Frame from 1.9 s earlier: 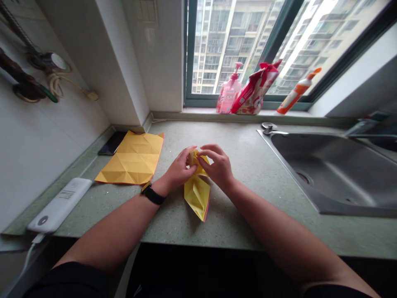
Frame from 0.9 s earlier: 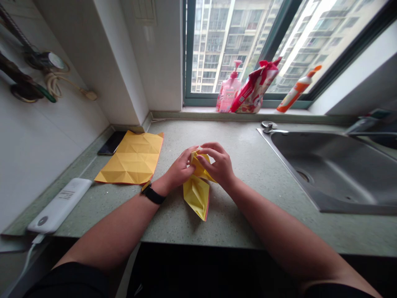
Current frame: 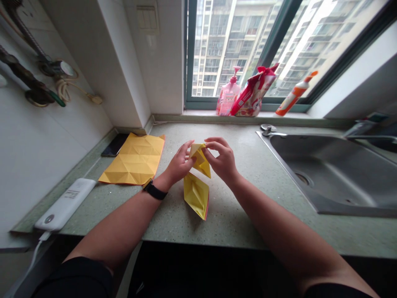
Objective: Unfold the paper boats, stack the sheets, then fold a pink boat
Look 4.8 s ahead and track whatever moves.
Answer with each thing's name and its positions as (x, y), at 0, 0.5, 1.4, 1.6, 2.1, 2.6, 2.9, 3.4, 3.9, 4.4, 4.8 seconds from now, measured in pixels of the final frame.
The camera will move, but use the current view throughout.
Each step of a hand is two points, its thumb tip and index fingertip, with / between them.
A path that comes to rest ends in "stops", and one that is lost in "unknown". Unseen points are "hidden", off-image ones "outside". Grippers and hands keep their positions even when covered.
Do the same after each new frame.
yellow origami paper: (200, 158) (190, 142) (185, 143) (185, 143) (190, 141) (194, 146) (196, 147) (200, 146) (211, 142) (202, 139) (196, 138)
left hand: (196, 157)/(195, 141) (181, 139)/(181, 143) (173, 144)/(170, 153) (172, 142)/(169, 152) (175, 144)/(174, 140) (180, 147)/(188, 144) (182, 149)/(188, 145) (189, 155)/(197, 146) (184, 152)/(192, 145) (185, 146)/(178, 143) (189, 148)/(182, 147)
right hand: (202, 148)/(202, 150) (204, 127)/(205, 133) (188, 140)/(191, 132) (188, 142)/(189, 140) (198, 136)/(197, 142) (201, 137)/(201, 143) (203, 138)/(203, 143) (205, 138)/(204, 142) (217, 130)/(214, 132) (210, 130)/(210, 134) (206, 128)/(206, 134)

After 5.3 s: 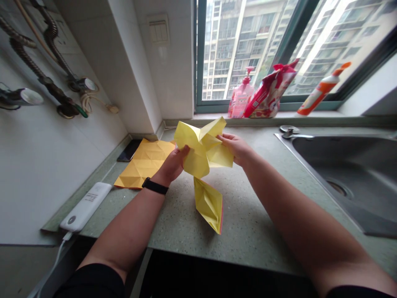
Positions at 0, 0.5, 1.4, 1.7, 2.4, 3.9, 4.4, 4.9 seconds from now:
yellow origami paper: (202, 147) (194, 147) (200, 144) (204, 149) (201, 154) (213, 159) (213, 161) (211, 162)
right hand: (212, 134)/(212, 137) (200, 142)/(197, 147) (214, 136)/(208, 140) (222, 136)/(219, 138) (210, 140)/(198, 145) (205, 163)/(201, 155) (205, 159)/(206, 148) (219, 149)/(222, 140)

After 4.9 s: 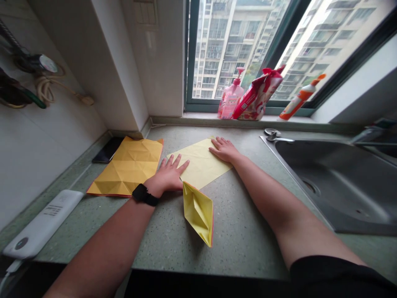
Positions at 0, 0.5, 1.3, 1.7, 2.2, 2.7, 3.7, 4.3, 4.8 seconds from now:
yellow origami paper: (200, 163) (200, 161) (212, 157) (211, 158) (207, 159) (206, 158) (192, 152) (132, 170) (129, 168)
left hand: (193, 190)/(188, 162) (191, 188)/(188, 161) (193, 169)/(185, 154) (198, 182)/(190, 158) (199, 181)/(190, 159) (186, 163)/(180, 154) (167, 143)/(165, 134) (86, 189)/(84, 182) (89, 195)/(89, 184)
right hand: (209, 150)/(211, 141) (219, 148)/(221, 137) (189, 168)/(191, 152) (187, 169)/(189, 153) (230, 148)/(240, 141) (231, 154)/(228, 152) (228, 154)/(226, 147) stops

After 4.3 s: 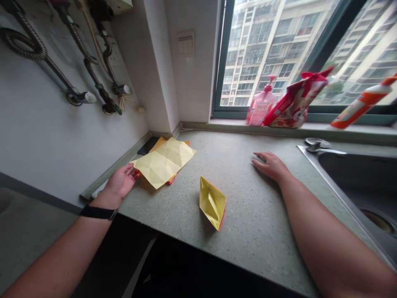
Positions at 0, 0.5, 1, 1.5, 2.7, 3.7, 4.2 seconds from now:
left hand: (135, 168)/(134, 163) (136, 172)/(137, 165) (156, 182)/(161, 169) (162, 183)/(162, 168) (169, 152)/(171, 144) (179, 161)/(177, 150) (179, 160)/(176, 149)
right hand: (253, 161)/(252, 155) (253, 161)/(252, 156) (252, 162)/(251, 157) (252, 162)/(251, 158) (252, 162)/(251, 158) (227, 159)/(224, 158) (213, 193)/(218, 193)

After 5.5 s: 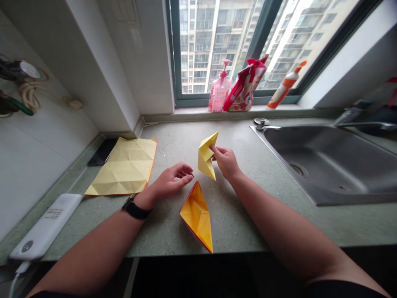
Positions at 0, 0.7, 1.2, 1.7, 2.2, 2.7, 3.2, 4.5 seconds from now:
yellow origami paper: (207, 155) (186, 163) (185, 149) (178, 153) (183, 154) (179, 154) (183, 148) (184, 141)
left hand: (193, 177)/(193, 173) (180, 158)/(175, 164) (176, 145)/(173, 150) (172, 147)/(170, 152) (174, 151)/(172, 155) (171, 147)/(170, 151) (173, 147)/(170, 150) (172, 144)/(173, 150)
right hand: (209, 145)/(207, 157) (196, 160)/(191, 162) (193, 138)/(189, 138) (186, 146)/(183, 146) (186, 144)/(185, 143) (183, 142)/(184, 145) (199, 136)/(199, 134) (191, 138)/(190, 140)

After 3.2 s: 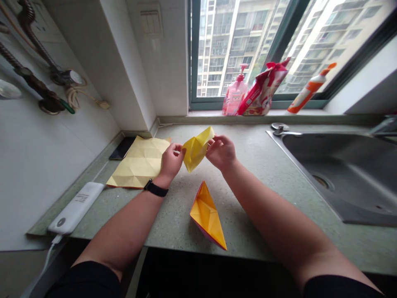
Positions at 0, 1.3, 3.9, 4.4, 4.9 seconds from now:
left hand: (187, 148)/(183, 150) (186, 144)/(187, 150) (158, 138)/(166, 141) (158, 135)/(168, 138) unknown
right hand: (213, 138)/(213, 136) (204, 140)/(203, 141) (206, 134)/(204, 137) (212, 127)/(214, 132) (212, 127)/(214, 132)

